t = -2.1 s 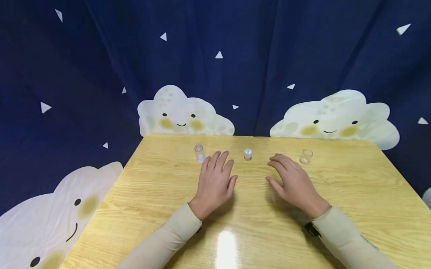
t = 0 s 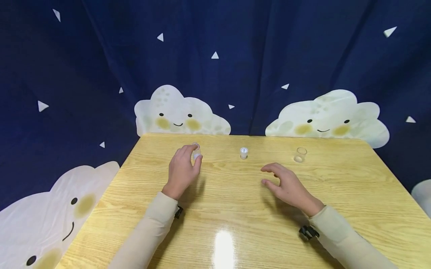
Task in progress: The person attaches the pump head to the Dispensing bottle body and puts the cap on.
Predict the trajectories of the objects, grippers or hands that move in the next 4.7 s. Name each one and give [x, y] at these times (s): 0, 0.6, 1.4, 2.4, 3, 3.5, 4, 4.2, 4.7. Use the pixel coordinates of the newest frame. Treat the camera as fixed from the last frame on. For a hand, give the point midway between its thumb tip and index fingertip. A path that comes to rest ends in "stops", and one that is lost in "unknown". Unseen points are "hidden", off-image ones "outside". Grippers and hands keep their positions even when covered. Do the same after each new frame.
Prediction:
clear plastic bottle body: [197, 152] [197, 152] [197, 151] [197, 151] [201, 151] [218, 156] [219, 156] [222, 156] [224, 157]
left hand: [201, 151] [193, 146] [200, 150] [202, 154] [206, 152] [222, 156] [224, 157] [225, 158] [228, 158]

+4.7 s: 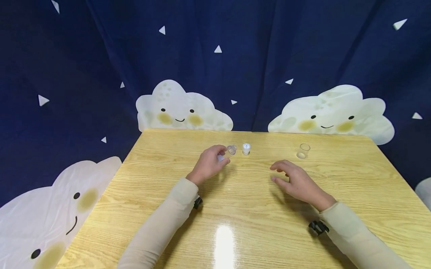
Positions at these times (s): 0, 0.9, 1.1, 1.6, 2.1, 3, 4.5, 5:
white pump head: [246, 149] [246, 149] [246, 149] [246, 149] [246, 147] [247, 148] [267, 148] [272, 153]
right hand: [273, 173] [267, 152] [266, 148] [253, 143] [247, 145] [247, 148] [266, 148] [272, 151]

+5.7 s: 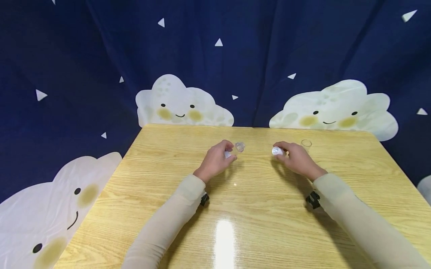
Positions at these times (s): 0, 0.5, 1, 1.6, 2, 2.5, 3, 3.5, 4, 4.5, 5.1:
clear plastic bottle body: [235, 150] [237, 152] [240, 153] [243, 154] stops
white pump head: [277, 151] [274, 150] [269, 148] [261, 148] [258, 150] [258, 152] stops
left hand: [237, 151] [239, 153] [242, 154] [245, 155] stops
right hand: [277, 151] [273, 149] [267, 149] [261, 148] [258, 150] [258, 152] [258, 153] [260, 152] [259, 154] [259, 148] [261, 154]

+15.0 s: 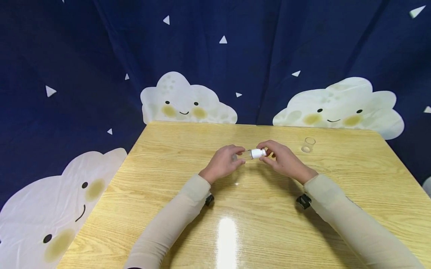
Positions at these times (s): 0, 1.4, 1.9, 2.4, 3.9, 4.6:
white pump head: [258, 153] [256, 150] [257, 148] [257, 148] stops
clear plastic cap: [308, 145] [308, 145] [308, 145] [308, 144] [312, 142] [302, 138]
right hand: [260, 153] [293, 138] [313, 137] [307, 142] [309, 139] [300, 137]

